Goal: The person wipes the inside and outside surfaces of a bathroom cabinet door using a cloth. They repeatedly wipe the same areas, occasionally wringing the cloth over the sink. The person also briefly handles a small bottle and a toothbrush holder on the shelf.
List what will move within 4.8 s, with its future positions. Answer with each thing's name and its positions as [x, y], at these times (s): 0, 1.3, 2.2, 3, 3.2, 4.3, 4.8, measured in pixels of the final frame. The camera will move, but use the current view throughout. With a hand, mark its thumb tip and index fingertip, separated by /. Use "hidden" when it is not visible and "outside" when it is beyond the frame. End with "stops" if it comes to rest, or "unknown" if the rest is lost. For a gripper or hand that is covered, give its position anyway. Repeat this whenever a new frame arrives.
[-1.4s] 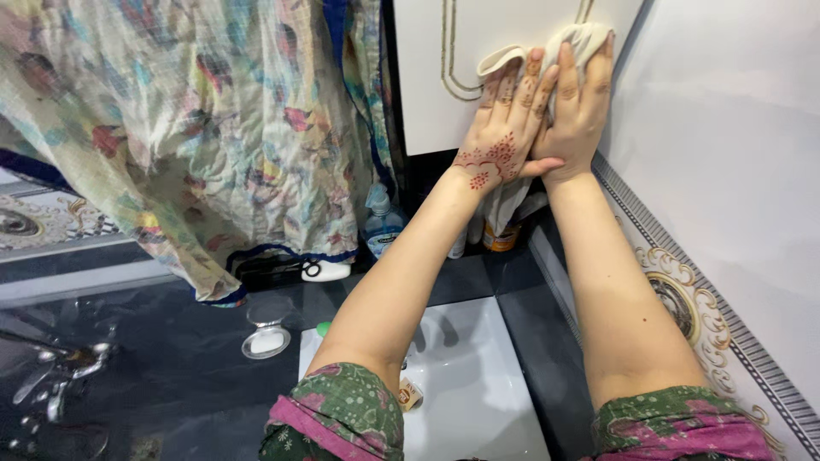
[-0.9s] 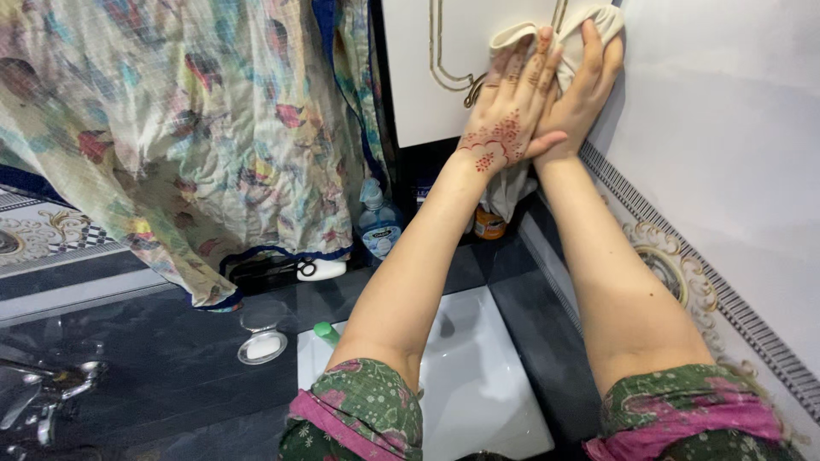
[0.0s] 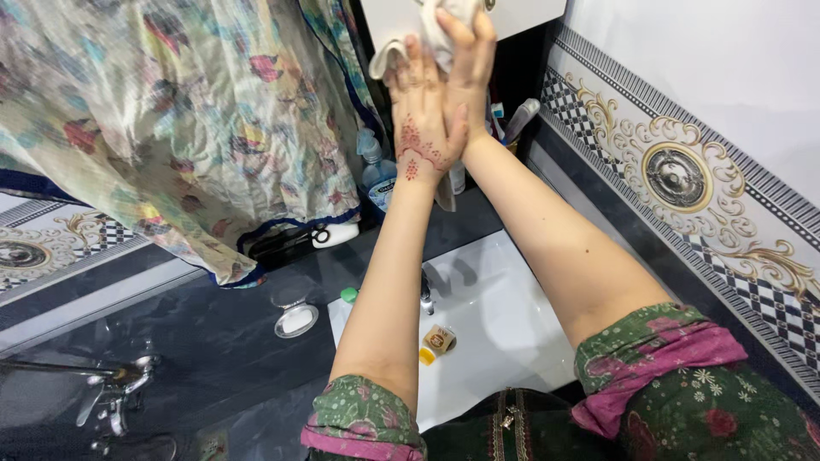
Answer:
off-white cleaning cloth: [425, 41] [469, 187] [496, 164] [375, 69] [384, 93] [459, 211] [480, 254]
left hand: [464, 102]/[424, 45] [474, 188]/[444, 154] [446, 169]/[434, 129] [436, 99]/[388, 72] [443, 140]/[408, 113] [466, 224]/[441, 181] [487, 270]/[470, 228]
right hand: [419, 52]/[445, 11] [485, 172]/[490, 130] [529, 117]/[527, 88] [386, 46]/[369, 35] [385, 91]/[374, 81] [459, 211]/[462, 190] [477, 280]/[482, 241]

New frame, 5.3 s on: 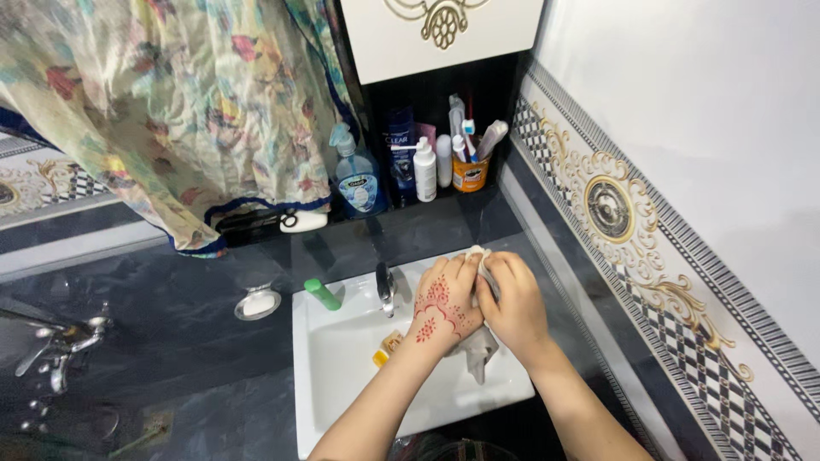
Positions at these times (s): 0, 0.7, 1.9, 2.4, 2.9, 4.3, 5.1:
off-white cleaning cloth: [480, 295] [479, 242] [461, 279] [472, 264] [425, 189] [454, 190] [527, 228]
white cabinet door with gold ornament: [442, 32] [442, 32] [442, 32] [442, 32] [442, 32] [456, 1] [548, 35]
left hand: [481, 291]/[478, 254] [477, 256]/[478, 216] [462, 277]/[463, 241] [456, 283]/[451, 229] [436, 209]/[416, 180] [439, 119]/[395, 100] [545, 195]/[517, 144]
right hand: [480, 279]/[486, 264] [479, 254]/[488, 231] [460, 263]/[468, 253] [491, 243]/[496, 240] [423, 195]/[417, 159] [400, 105]/[391, 67] [524, 155]/[523, 130]

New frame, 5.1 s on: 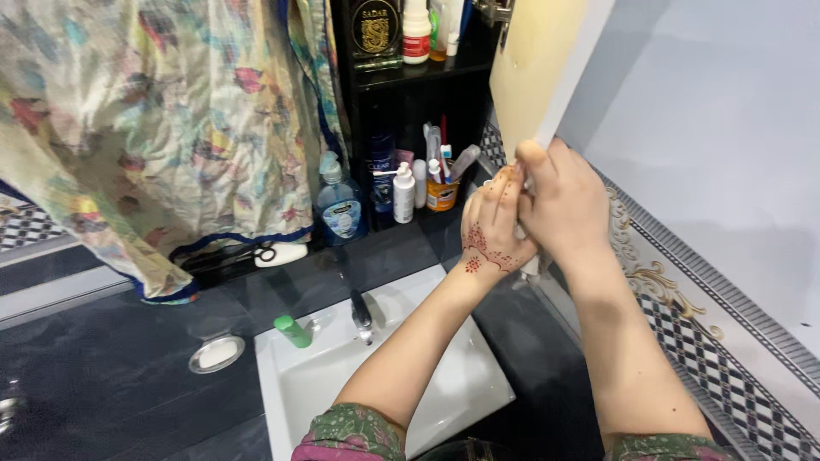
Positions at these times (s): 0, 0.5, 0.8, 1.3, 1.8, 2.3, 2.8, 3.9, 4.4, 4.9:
off-white cleaning cloth: [527, 243] [582, 248] [587, 248] [540, 243] [481, 272] [448, 243] [362, 140] [374, 138] [403, 107] [472, 98]
white cabinet door with gold ornament: [545, 64] [639, 62] [641, 70] [642, 87] stops
left hand: [538, 210]/[515, 165] [600, 232]/[608, 162] [603, 233]/[615, 171] [530, 235]/[520, 211] [472, 274]/[457, 244] [436, 251]/[424, 223] [362, 132]/[337, 110] [378, 178]/[355, 142] [405, 153]/[406, 107] [467, 137]/[480, 88]
right hand: [520, 174]/[522, 152] [602, 177]/[628, 138] [610, 198]/[653, 147] [541, 245]/[562, 235] [498, 271]/[495, 267] [450, 237]/[461, 216] unknown

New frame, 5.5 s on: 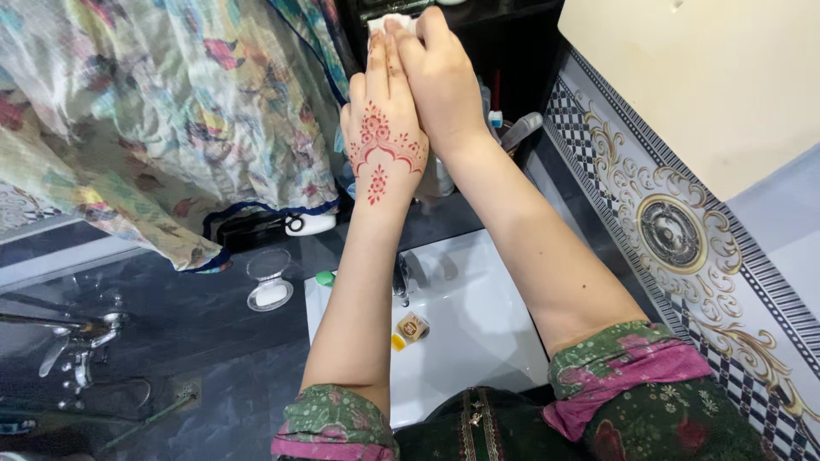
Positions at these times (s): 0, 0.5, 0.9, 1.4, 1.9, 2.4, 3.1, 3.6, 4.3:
off-white cleaning cloth: [397, 28] outside outside [391, 19] [411, 7] outside [527, 59] [515, 214] [486, 204]
left hand: [408, 101]/[390, 35] [509, 68]/outside [524, 53]/outside [410, 73]/[396, 26] [423, 73]/[416, 26] [512, 58]/outside [522, 79]/[532, 30] [517, 245]/[513, 208] [492, 235]/[489, 209]
right hand: [397, 48]/[398, 33] outside outside [404, 29]/[403, 10] [426, 27]/[429, 5] [536, 3]/outside [544, 37]/[550, 34] [523, 216]/[525, 206] [495, 212]/[494, 199]

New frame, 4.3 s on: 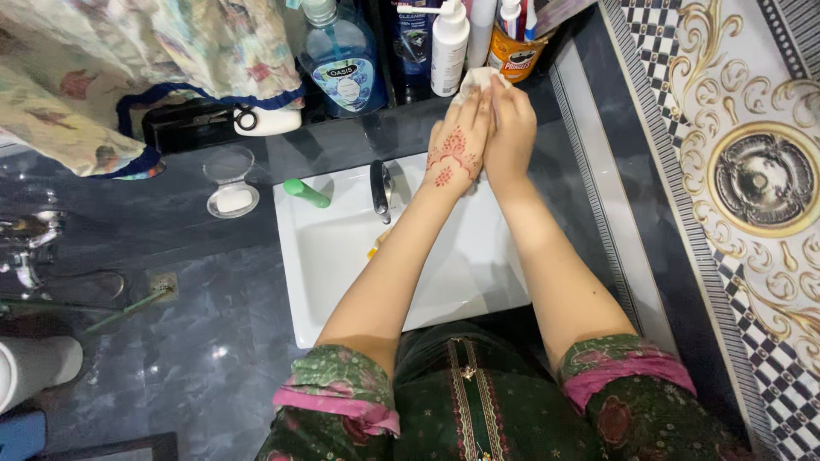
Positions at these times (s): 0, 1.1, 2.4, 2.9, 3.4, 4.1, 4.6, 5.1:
off-white cleaning cloth: [480, 87] [474, 114] outside outside outside outside [491, 56] [461, 89]
small white spray bottle: [448, 51] [476, 34] outside outside outside outside outside outside
left hand: [480, 130]/[482, 96] [471, 80]/[438, 51] outside outside outside outside outside [451, 28]/[453, 7]
right hand: [489, 100]/[492, 81] [485, 75]/[489, 73] outside outside outside outside outside [462, 32]/[462, 14]

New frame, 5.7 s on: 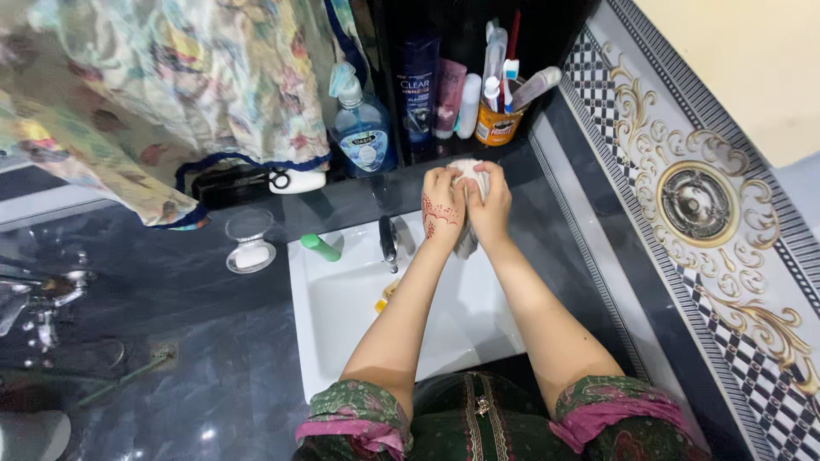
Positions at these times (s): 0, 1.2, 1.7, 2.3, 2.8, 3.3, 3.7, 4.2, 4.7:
off-white cleaning cloth: [469, 192] [446, 188] [466, 218] [491, 178] [487, 151] [471, 179] [499, 207] [513, 232] [478, 257]
dark blue Clear shampoo bottle: [418, 92] [418, 92] [418, 92] [418, 92] [440, 112] [461, 131] [467, 173] [473, 215] [440, 244]
left hand: [460, 182]/[458, 171] [444, 194]/[431, 176] [457, 196]/[449, 191] [475, 179]/[458, 146] [449, 97]/[444, 74] [459, 139]/[428, 87] [488, 174]/[447, 127] [491, 221]/[462, 182] [444, 255]/[428, 228]
right hand: [473, 181]/[480, 166] [448, 191]/[440, 171] [459, 213]/[465, 186] [498, 172]/[491, 162] [500, 133]/[500, 114] [493, 142]/[484, 128] [521, 155]/[507, 149] [532, 182]/[518, 186] [490, 221]/[487, 221]

